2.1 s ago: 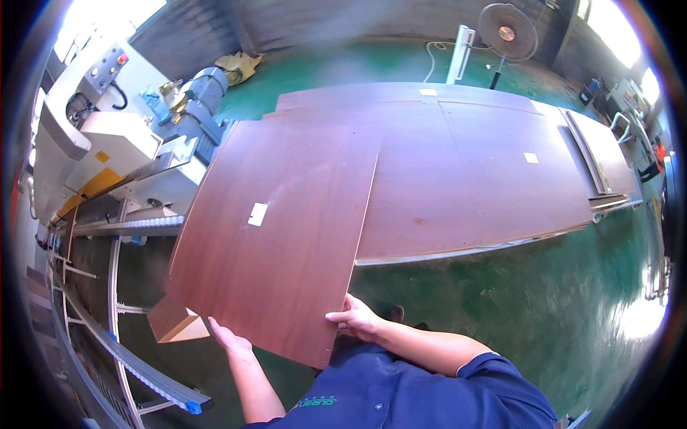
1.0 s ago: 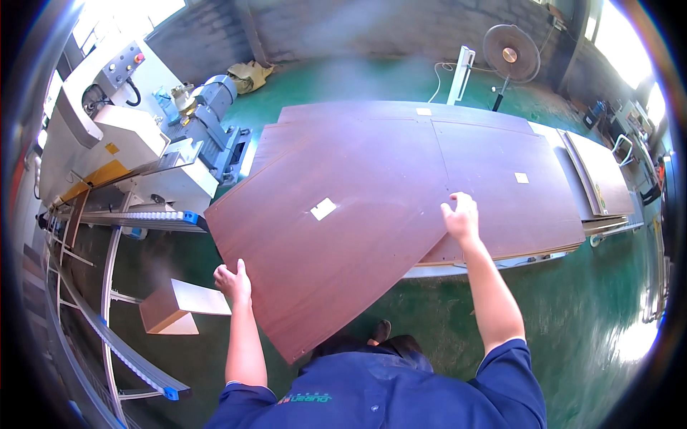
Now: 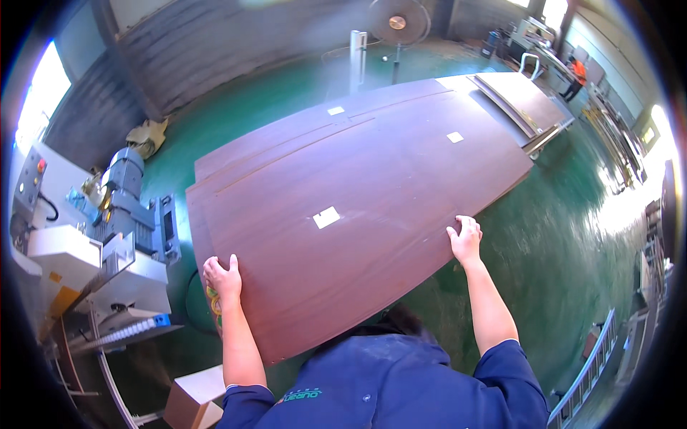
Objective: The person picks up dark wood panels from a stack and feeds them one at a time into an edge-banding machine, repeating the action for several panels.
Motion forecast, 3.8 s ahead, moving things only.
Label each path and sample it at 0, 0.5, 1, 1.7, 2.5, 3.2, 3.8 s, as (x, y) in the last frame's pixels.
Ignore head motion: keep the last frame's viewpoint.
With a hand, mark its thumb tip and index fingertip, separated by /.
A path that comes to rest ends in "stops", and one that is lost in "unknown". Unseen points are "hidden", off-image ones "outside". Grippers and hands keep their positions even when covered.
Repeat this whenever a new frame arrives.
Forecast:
dark wood panel with white label: (331, 220) (426, 162) (458, 141) (451, 139) (444, 144) stops
left hand: (232, 257)/(215, 258) (321, 192)/(299, 193) (395, 156)/(376, 159) (387, 167)/(372, 166) (386, 167)/(376, 165) (251, 375)/(250, 376) (190, 427)/(203, 422)
right hand: (449, 230)/(458, 217) (501, 188)/(506, 180) (523, 163)/(528, 157) (519, 164)/(523, 155) (517, 160)/(520, 152) (349, 200)/(342, 183) (206, 277)/(201, 270)

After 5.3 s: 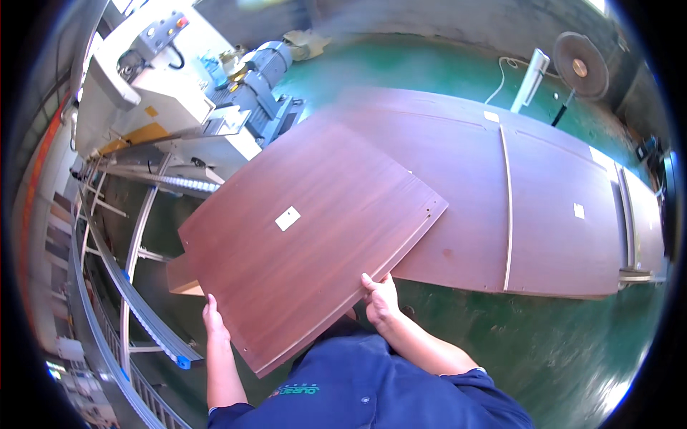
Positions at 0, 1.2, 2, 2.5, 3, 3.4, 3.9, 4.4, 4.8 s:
grooved dark wood panel with white label: (297, 226) (357, 221) (384, 195) (403, 180) stops
left hand: (210, 294)/(220, 291) (258, 226)/(257, 227) (293, 186)/(278, 185) (313, 163)/(296, 162) (315, 163)/(296, 162) (314, 163)/(295, 160) (342, 178)/(330, 159) (343, 177)/(331, 161) (341, 176)/(330, 165)
right hand: (363, 276)/(372, 265) (386, 313)/(386, 307) (416, 296)/(416, 301) (429, 279)/(430, 293) (429, 280)/(432, 294) (424, 285)/(429, 299) (496, 241)/(508, 231) (501, 238)/(512, 229) (499, 234)/(510, 225)

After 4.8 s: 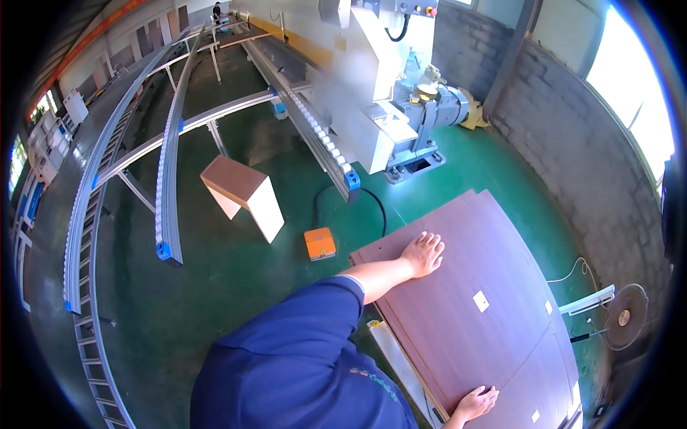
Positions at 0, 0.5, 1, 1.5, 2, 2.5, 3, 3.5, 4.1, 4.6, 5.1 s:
left hand: (440, 259)/(439, 242) (422, 267)/(420, 243) (398, 260)/(401, 243) (393, 253)/(399, 237) unknown
right hand: (485, 389)/(495, 388) (499, 390)/(513, 389) (499, 398)/(513, 395) (495, 399)/(509, 397) (496, 399)/(509, 397) (496, 400)/(509, 399) (498, 403)/(510, 401) (501, 402)/(512, 399) stops

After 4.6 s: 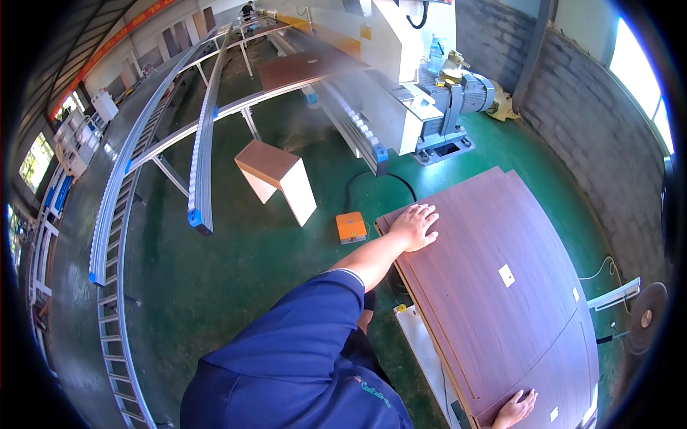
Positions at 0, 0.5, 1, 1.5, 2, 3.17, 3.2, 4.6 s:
grooved dark wood panel with white label: (306, 68) (306, 68) (306, 68) (337, 95) (358, 95) (531, 342) (535, 357) hidden
right hand: (523, 389)/(535, 390) (524, 389)/(535, 388) (533, 367)/(543, 368) (474, 234)/(479, 227) (429, 163)/(425, 166) (480, 398)/(496, 390) (480, 412)/(496, 404) unknown

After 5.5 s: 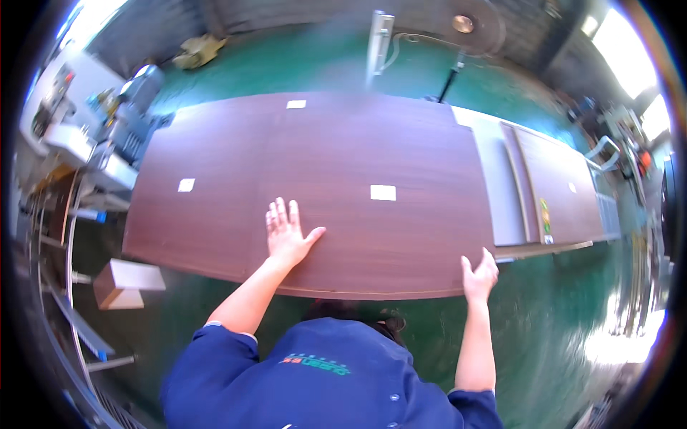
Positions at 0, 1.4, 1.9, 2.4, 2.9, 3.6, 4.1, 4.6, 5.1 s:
grooved dark wood panel with white label: (381, 199) (312, 200) stops
dark wood panel with drilled holes: (62, 204) (62, 204) (62, 204) (62, 204) (75, 212) (85, 224) (106, 224) (144, 213) (179, 188)
left hand: (320, 229)/(290, 200) (338, 232)/(316, 212) (165, 326)/(174, 322) (104, 299)/(118, 296) (89, 268)/(98, 269) (90, 252)/(98, 257) (110, 218)/(114, 220) (141, 208)/(136, 201) (161, 180)/(152, 174)
right hand: (466, 260)/(486, 248) (480, 243)/(497, 236) (217, 228)/(217, 214) (135, 189)/(142, 191) (123, 186)/(125, 185) (132, 260)/(142, 245) (160, 292)/(173, 281) (204, 294)/(211, 301) (231, 269)/(246, 279)

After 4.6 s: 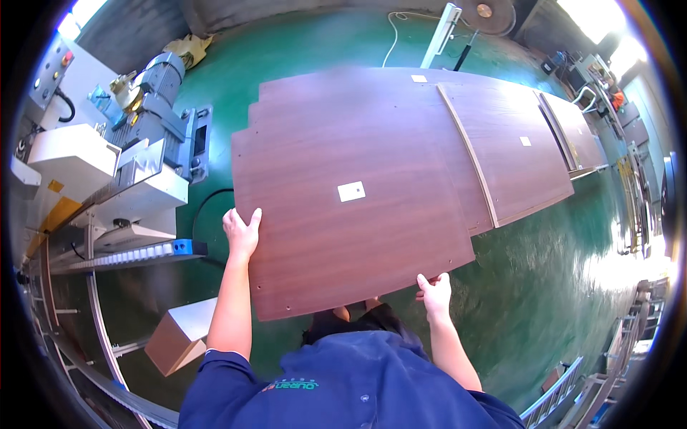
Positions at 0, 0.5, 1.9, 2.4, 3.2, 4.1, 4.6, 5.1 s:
dark wood panel with drilled holes: (349, 198) (373, 160) (374, 166) (367, 160) stops
dark wood panel with white label: (59, 306) (59, 306) (59, 306) (59, 306) (59, 306) (59, 306) (100, 293) (129, 259)
left hand: (258, 211)/(233, 207) (286, 165)/(258, 163) (279, 212)/(251, 201) (284, 326)/(283, 329) (264, 360)/(275, 361) (145, 385)/(154, 377) (133, 366)/(140, 362) (149, 370)/(156, 362)
right hand: (420, 275)/(429, 277) (435, 236)/(447, 241) (448, 242)/(451, 249) (338, 214)/(338, 208) (271, 239)/(268, 231) (165, 278)/(167, 279) (157, 273)/(158, 273) (186, 191)/(190, 192)

